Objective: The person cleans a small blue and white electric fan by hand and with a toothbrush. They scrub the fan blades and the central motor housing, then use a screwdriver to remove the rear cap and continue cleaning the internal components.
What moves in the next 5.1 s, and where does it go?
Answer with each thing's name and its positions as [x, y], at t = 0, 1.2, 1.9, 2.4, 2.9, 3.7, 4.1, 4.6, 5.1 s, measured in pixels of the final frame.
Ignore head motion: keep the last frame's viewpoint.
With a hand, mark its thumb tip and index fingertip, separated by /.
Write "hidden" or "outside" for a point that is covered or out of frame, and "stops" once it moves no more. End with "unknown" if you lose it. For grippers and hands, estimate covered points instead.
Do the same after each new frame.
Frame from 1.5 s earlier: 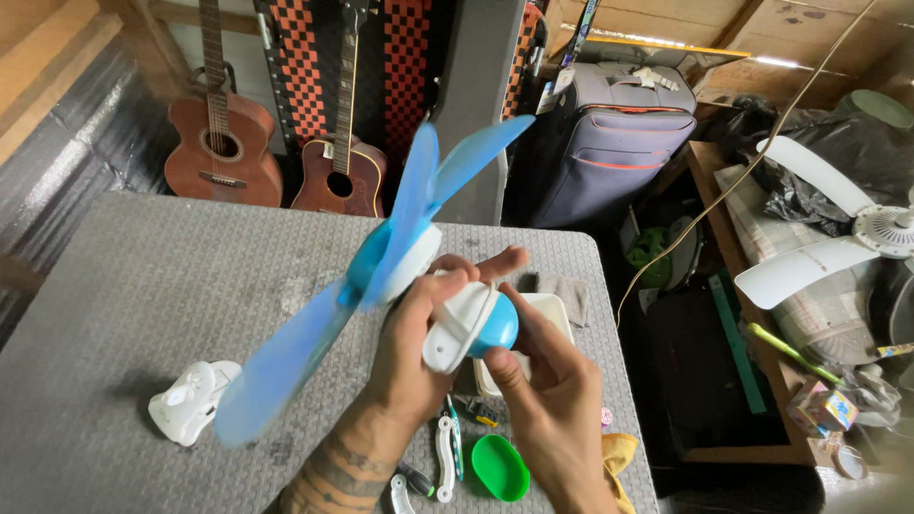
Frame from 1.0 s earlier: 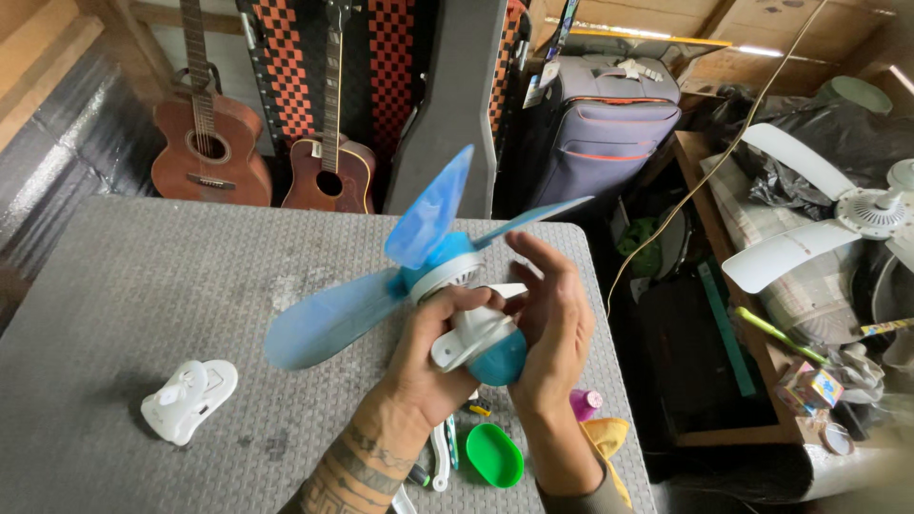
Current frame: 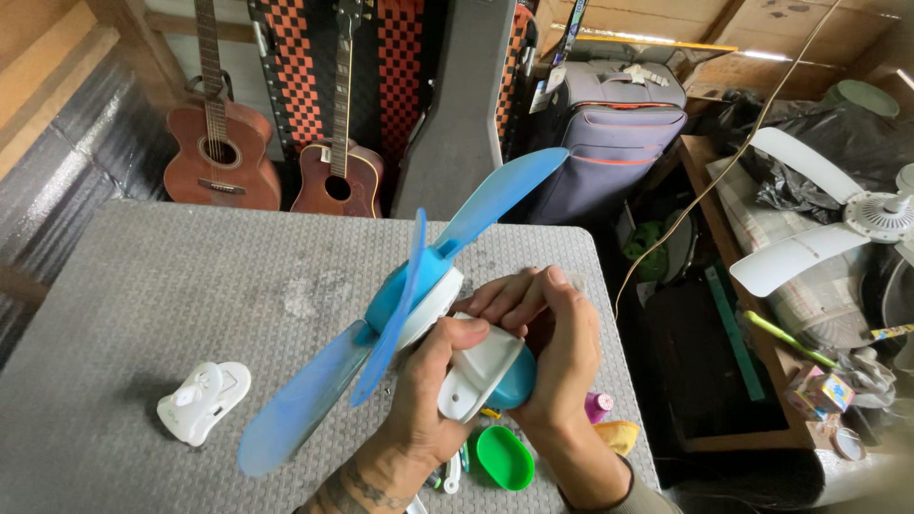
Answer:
small blue and white fan: [426, 304] [392, 302] [330, 302] [354, 326] [370, 332] [378, 340] [343, 328] [337, 331] [358, 329]
white and green toothbrush: [464, 457] [464, 457] [464, 457] [464, 457] [464, 457] [464, 457] [464, 457] [460, 398] [469, 404]
left hand: [470, 326]/[502, 320] [421, 314]/[431, 298] [339, 312]/[307, 297] [327, 329]/[332, 275] [287, 310]/[311, 285] [353, 346]/[358, 351] [333, 333]/[334, 337] [303, 318]/[325, 327] [317, 331]/[344, 330]
right hand: [556, 276]/[528, 330] [489, 294]/[467, 294] [408, 418]/[406, 426] [350, 332]/[366, 322] [393, 325]/[400, 330] [406, 330]/[397, 302] [480, 364]/[479, 360] [454, 422]/[470, 413] [469, 413]/[475, 409]

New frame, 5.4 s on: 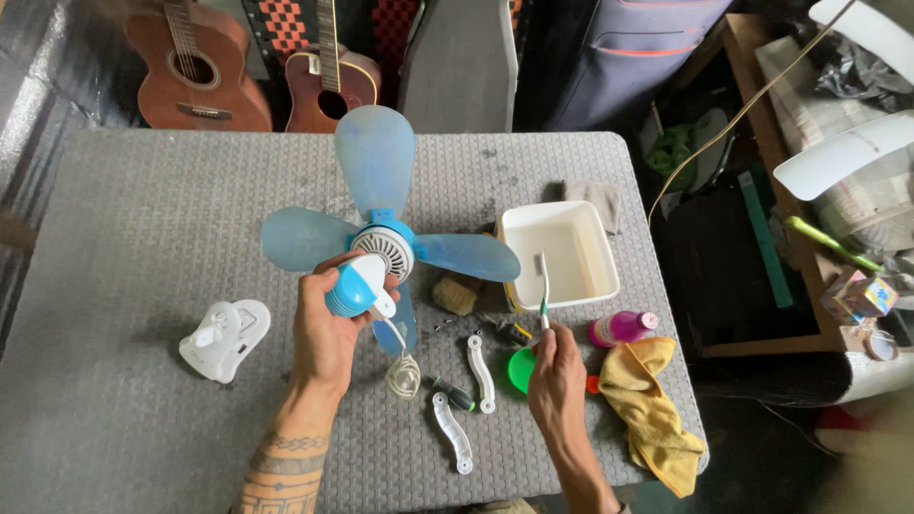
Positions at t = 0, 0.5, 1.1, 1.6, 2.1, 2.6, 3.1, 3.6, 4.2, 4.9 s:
small blue and white fan: [380, 254] [411, 256] [397, 235] [399, 211] [397, 212] [383, 214] [384, 215] [397, 215] [406, 212] [381, 204]
white and green toothbrush: [544, 303] [448, 321] [451, 353] [475, 375] [462, 389] [440, 368] [426, 339] [422, 311] [438, 316] [447, 341]
left hand: [328, 273]/[363, 256] [386, 296]/[391, 268] [351, 289]/[375, 252] [352, 282]/[358, 210] [350, 281]/[355, 208] [358, 280]/[347, 206] [373, 284]/[350, 215] [344, 266]/[357, 207] [322, 249]/[384, 213] [290, 245]/[347, 208]
right hand: [549, 334]/[543, 331] [472, 331]/[473, 299] [480, 322]/[483, 283] [490, 308]/[495, 273] [498, 312]/[502, 274] [493, 310]/[495, 270] [494, 302]/[494, 267] [477, 297]/[478, 264] [480, 298]/[483, 267] [470, 319]/[477, 285]

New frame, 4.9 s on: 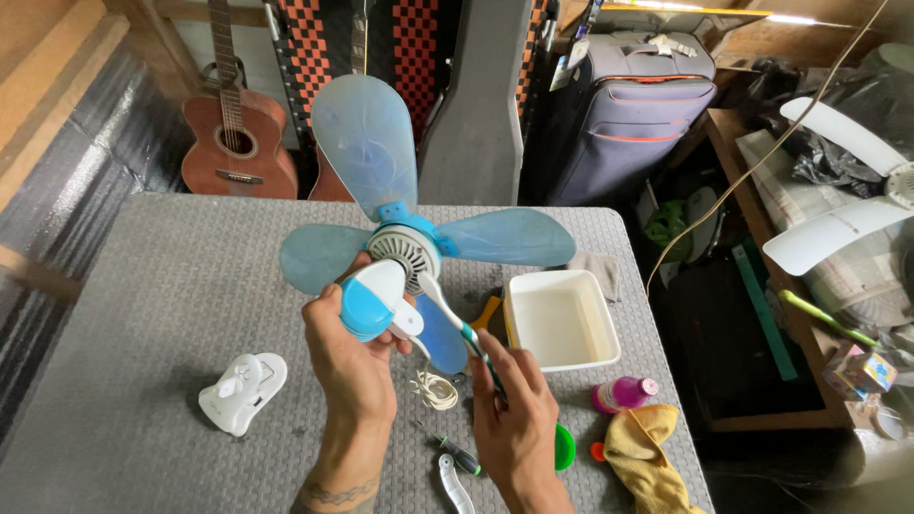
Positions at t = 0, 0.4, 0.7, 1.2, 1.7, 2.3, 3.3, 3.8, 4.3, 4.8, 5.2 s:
small blue and white fan: [401, 256] [385, 252] [296, 245] [281, 304] [362, 319] [441, 342] [473, 375] [405, 304] [429, 300] [413, 287] [423, 285]
white and green toothbrush: [467, 331] [460, 347] [465, 381] [425, 389] [487, 344] [496, 299] [502, 289] [562, 316] [482, 325] [479, 354] [512, 295]
left hand: [323, 287]/[372, 258] [317, 284]/[363, 253] [231, 277]/[271, 248] [214, 325]/[257, 304] [292, 323]/[343, 327] [386, 338]/[431, 354] [446, 372]/[455, 383] [378, 307]/[400, 321] [409, 304]/[430, 321] [402, 299]/[416, 298] [407, 295]/[420, 289]
right hand: [475, 359]/[482, 329] [472, 380]/[476, 349] [477, 409]/[481, 392] [444, 410]/[442, 392] [449, 369]/[450, 374] [468, 346]/[462, 344] [512, 353]/[497, 363] [576, 369]/[573, 335] [497, 375]/[498, 331] [500, 397]/[492, 359] [475, 331]/[479, 325]

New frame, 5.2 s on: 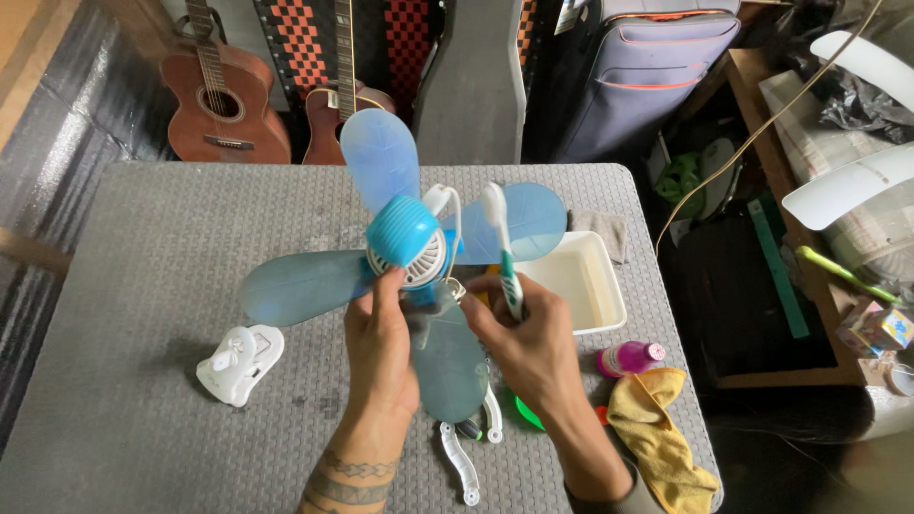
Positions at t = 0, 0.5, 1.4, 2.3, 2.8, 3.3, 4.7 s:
small blue and white fan: [411, 254] [417, 235] [420, 240] [420, 242] [431, 245] [425, 248] [422, 264]
white and green toothbrush: [507, 264] [514, 228] [489, 286] [519, 264] [524, 267] [510, 286] [547, 250]
left hand: [394, 266]/[409, 259] [409, 266]/[396, 246] [392, 257]/[393, 244] [393, 258]/[404, 251] [400, 261]/[409, 245] [399, 262]/[413, 251] [388, 268]/[406, 262]
right hand: [467, 303]/[473, 296] [463, 274]/[464, 274] [521, 310]/[508, 280] [565, 279]/[544, 254] [563, 280]/[540, 253] [549, 294]/[530, 269] [603, 255]/[553, 237]

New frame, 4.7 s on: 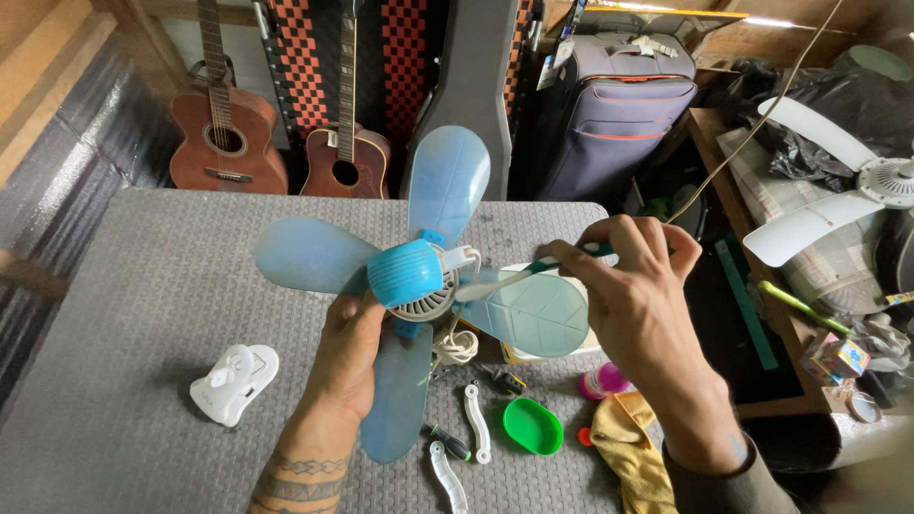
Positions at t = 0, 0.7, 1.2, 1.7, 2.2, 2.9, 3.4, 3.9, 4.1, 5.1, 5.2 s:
small blue and white fan: [420, 283] [406, 291] [397, 289] [404, 298] [419, 294] [406, 283] [412, 288] [410, 279] [404, 264] [428, 271] [433, 274]
white and green toothbrush: [533, 268] [501, 267] [496, 272] [539, 261] [501, 295] [489, 345] [482, 342] [469, 354] [465, 350] [491, 331] [500, 319]
left hand: [390, 285]/[406, 281] [381, 287]/[401, 293] [369, 286]/[388, 288] [389, 314]/[398, 268] [404, 317]/[407, 257] [399, 301]/[390, 243] [413, 316]/[415, 265] [396, 300]/[406, 272] [368, 293]/[387, 268] [399, 284]/[417, 269] [403, 283]/[416, 269]
right hand: [581, 274]/[537, 257] [550, 265]/[512, 251] [553, 282]/[507, 258] [574, 267]/[556, 243] [535, 313]/[518, 277] [504, 376]/[503, 334] [480, 376]/[490, 337] [477, 384]/[487, 346] [475, 385]/[483, 351] [494, 362]/[504, 327] [504, 351]/[513, 319]

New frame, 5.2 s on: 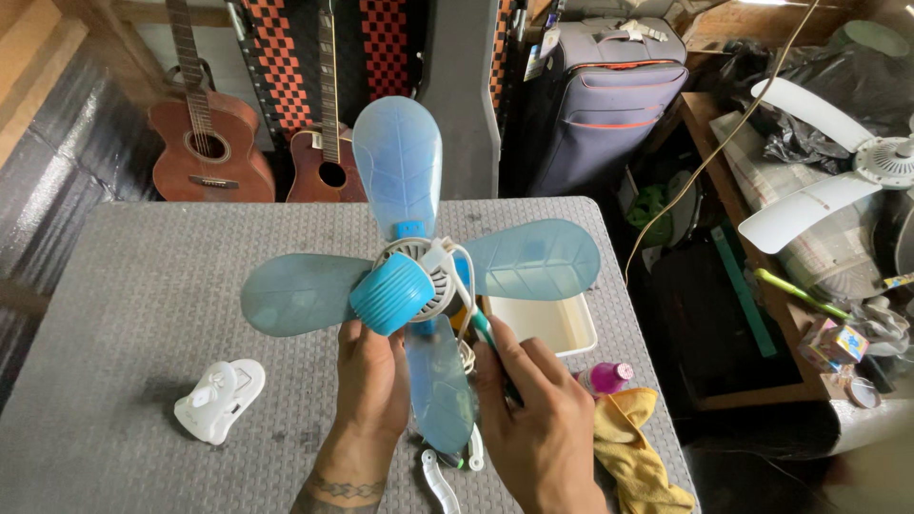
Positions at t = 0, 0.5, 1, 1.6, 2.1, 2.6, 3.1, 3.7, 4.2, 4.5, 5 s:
small blue and white fan: [411, 278] [412, 273] [403, 267] [429, 280] [409, 268] [413, 272] [429, 278] [453, 286] stops
white and green toothbrush: [480, 324] [472, 329] [468, 349] [485, 317] [475, 333] [483, 342] [498, 308] [525, 274] [506, 289] [526, 278] [524, 295]
left hand: [379, 291]/[395, 274] [378, 289]/[402, 288] [371, 284]/[398, 273] [403, 292]/[427, 288] [394, 286]/[414, 282] [397, 286]/[405, 289] [410, 290]/[425, 291] [431, 297]/[439, 294] [435, 293]/[445, 293] stops
right hand: [484, 358]/[493, 323] [477, 362]/[486, 331] [475, 375]/[484, 344] [492, 350]/[497, 322] [483, 365]/[489, 335] [492, 371]/[492, 337] [534, 329]/[518, 302] [580, 275]/[535, 260] [559, 282]/[520, 276] [577, 273]/[536, 266] [568, 301]/[538, 285]

